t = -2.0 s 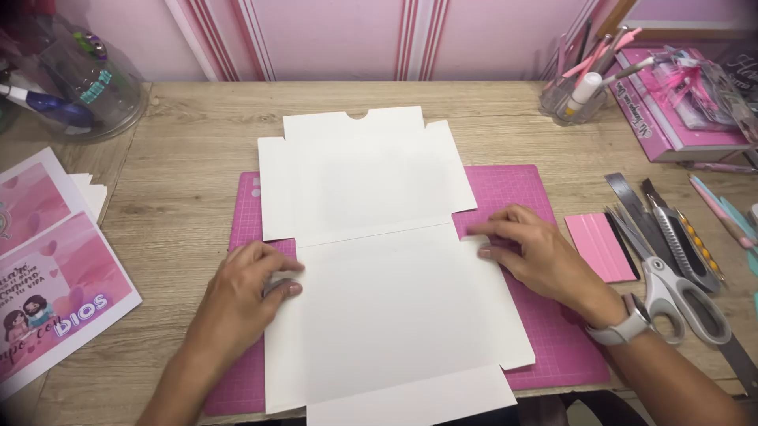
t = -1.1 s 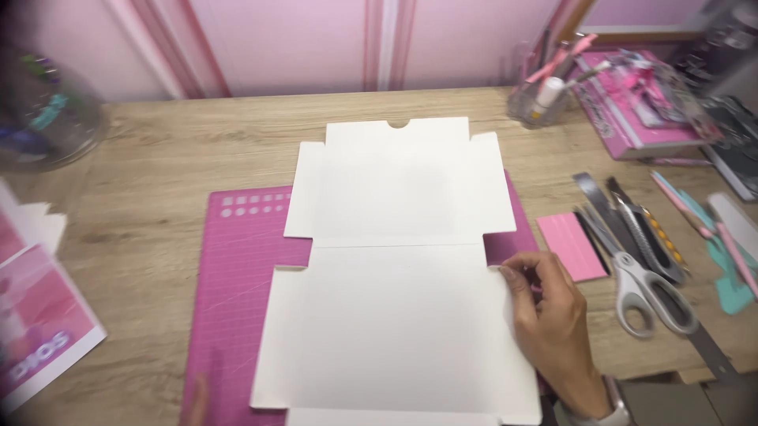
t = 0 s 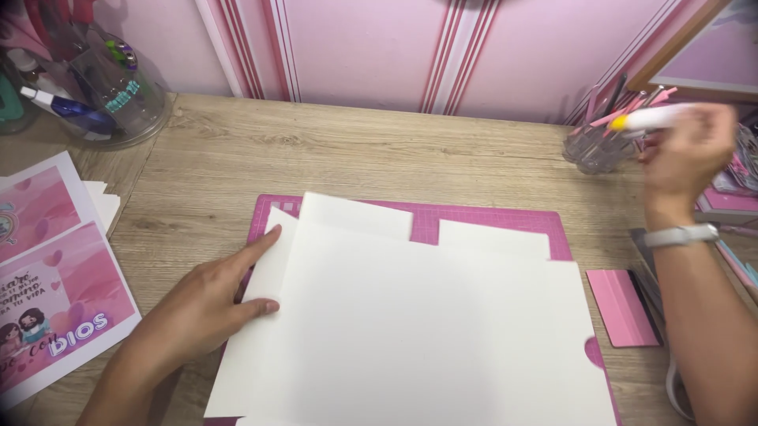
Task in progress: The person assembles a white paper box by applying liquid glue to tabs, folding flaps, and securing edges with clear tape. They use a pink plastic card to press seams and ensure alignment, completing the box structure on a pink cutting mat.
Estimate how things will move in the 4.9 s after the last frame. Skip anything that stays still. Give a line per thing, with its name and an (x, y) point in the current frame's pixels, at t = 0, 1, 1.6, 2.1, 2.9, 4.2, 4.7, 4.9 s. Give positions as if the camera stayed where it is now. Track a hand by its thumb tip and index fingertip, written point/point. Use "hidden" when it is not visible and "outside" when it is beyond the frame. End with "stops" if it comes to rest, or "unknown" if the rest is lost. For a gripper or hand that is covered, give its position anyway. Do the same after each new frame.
small white glue bottle with yellow tip: (651, 117) (444, 201) (434, 215) (433, 220) (436, 210) (550, 172) (490, 412) outside
left hand: (271, 311)/(275, 226) (396, 258)/(400, 240) (393, 260)/(396, 242) (394, 259)/(397, 241) (392, 257)/(398, 239) (373, 330)/(378, 307) outside outside
right hand: (691, 117)/(685, 118) (439, 205)/(436, 195) (425, 220)/(423, 209) (427, 225)/(424, 217) (431, 214)/(427, 204) (566, 161)/(562, 175) outside/(472, 396) outside/(439, 418)

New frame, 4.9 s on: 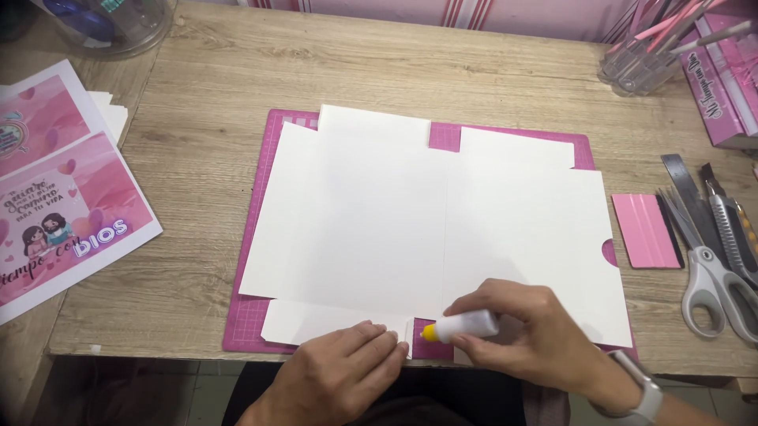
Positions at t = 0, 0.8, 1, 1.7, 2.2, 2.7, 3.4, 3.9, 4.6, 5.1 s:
white paper box template: (432, 231) (432, 229) (433, 230) (434, 231) (434, 232) (434, 232) (426, 238) (423, 245) (399, 227) (404, 211)
small white glue bottle with yellow tip: (462, 325) (449, 334) (450, 336) (452, 331) (454, 319) (452, 316) (523, 248) (687, 39) (625, 108) (688, 43)
right hand: (456, 342)/(450, 319) (443, 349)/(437, 319) (444, 348)/(438, 322) (446, 345)/(438, 318) (449, 333)/(443, 310) (447, 328)/(444, 305) (527, 253)/(523, 234) (668, 41)/(700, 39) (524, 170)/(531, 157) (674, 47)/(698, 33)

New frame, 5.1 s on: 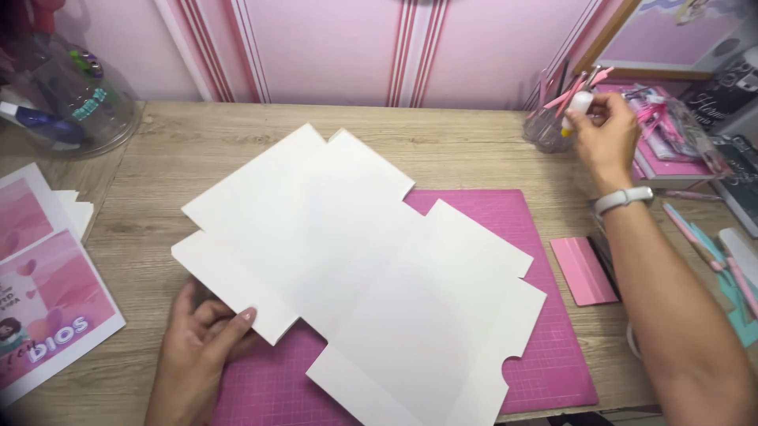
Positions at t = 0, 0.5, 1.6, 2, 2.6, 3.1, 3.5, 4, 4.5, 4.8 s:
white paper box template: (367, 270) (374, 266) (419, 240) (420, 246) stops
small white glue bottle with yellow tip: (577, 111) (559, 117) stops
left hand: (248, 315)/(205, 275) (250, 307)/(237, 260) (324, 284)/(307, 231) (324, 289)/(309, 239) (324, 292)/(311, 243) (326, 293)/(313, 247) (324, 296)/(314, 248) (318, 324)/(317, 295) (319, 316)/(320, 290) (315, 272)/(312, 246)
right hand: (568, 114)/(583, 103) (523, 152)/(541, 142) (341, 291)/(325, 292) (332, 288)/(323, 296) (333, 287)/(324, 295) (338, 287)/(329, 292) (335, 288)/(323, 295) (337, 285)/(324, 293) (351, 286)/(331, 289) (357, 289)/(335, 290)

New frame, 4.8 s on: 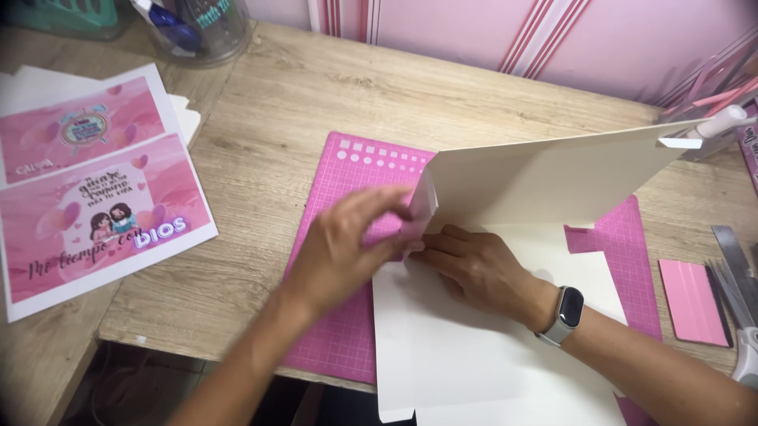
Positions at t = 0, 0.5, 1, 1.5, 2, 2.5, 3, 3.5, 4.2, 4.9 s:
white paper box template: (509, 231) (515, 242) (512, 241) (519, 240) (513, 239) (510, 235) (515, 234) (517, 234) (518, 237) (504, 252)
left hand: (415, 234)/(417, 208) (451, 201)/(445, 188) (409, 232)/(414, 217) (397, 250)/(386, 241) (430, 307)/(408, 267) (430, 300)/(410, 263) (433, 294)/(407, 265) (433, 293)/(411, 263) (433, 292)/(411, 264) (433, 292)/(412, 258)
right hand: (439, 262)/(416, 257) (433, 253)/(417, 258) (435, 258)/(418, 260) (431, 256)/(414, 260) (445, 262)/(413, 249) (439, 256)/(417, 242) (435, 251)/(423, 247) (436, 249)/(418, 241) (440, 248)/(417, 245) (678, 233)/(673, 226)

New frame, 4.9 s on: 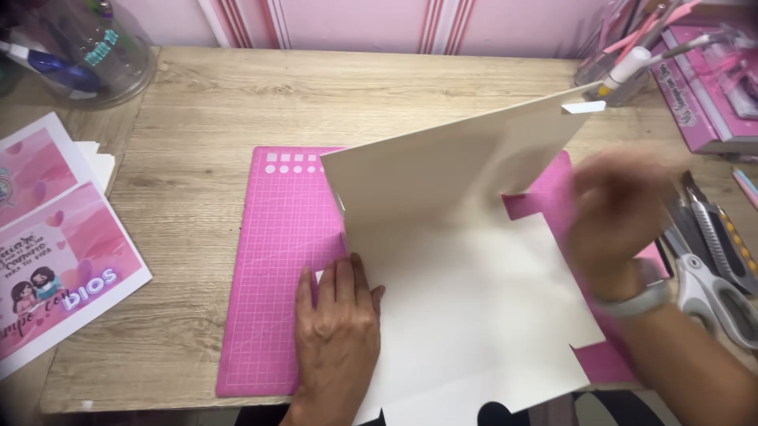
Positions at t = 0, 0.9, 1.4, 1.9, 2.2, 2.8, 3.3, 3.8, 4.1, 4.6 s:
white paper box template: (441, 234) (439, 236) (431, 228) (423, 223) (419, 222) (423, 232) (417, 224) (417, 218) (415, 221) (417, 226)
left hand: (380, 288)/(352, 258) (377, 285)/(351, 255) (476, 236)/(485, 217) (483, 228)/(498, 218) (481, 231)/(499, 220) (486, 234)/(499, 221) (480, 235)/(499, 221) (467, 236)/(499, 215) (471, 235)/(497, 216) (472, 233)/(492, 222)
right hand: (584, 185)/(579, 179) (529, 201)/(511, 176) (516, 206)/(504, 183) (513, 213)/(501, 190) (515, 212)/(504, 189) (520, 215)/(509, 191) (521, 211)/(514, 187) (517, 211)/(506, 182) stops

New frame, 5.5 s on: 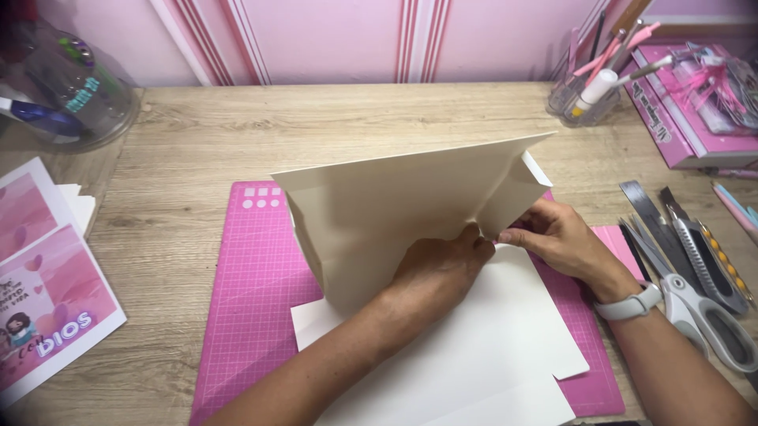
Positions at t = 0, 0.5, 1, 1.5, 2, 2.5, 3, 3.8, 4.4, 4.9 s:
white paper box template: (403, 260) (408, 257) (412, 256) (416, 256) (407, 260) (410, 258) (418, 267) (408, 281) (421, 267) (419, 269)
left hand: (460, 256)/(470, 253) (458, 258)/(475, 252) (478, 259)/(471, 260) (465, 258)/(486, 255) (454, 258)/(479, 246) (463, 257)/(477, 250) (314, 268)/(256, 229) (316, 299)/(321, 251) (318, 304)/(323, 251) (322, 304)/(318, 236)
right hand: (499, 241)/(491, 214) (501, 241)/(491, 211) (501, 236)/(491, 215) (493, 237)/(485, 211) (487, 239)/(483, 223) (487, 238)/(480, 219) (493, 240)/(482, 215) (552, 216)/(551, 208) (360, 299)/(330, 294) (353, 293)/(333, 296)

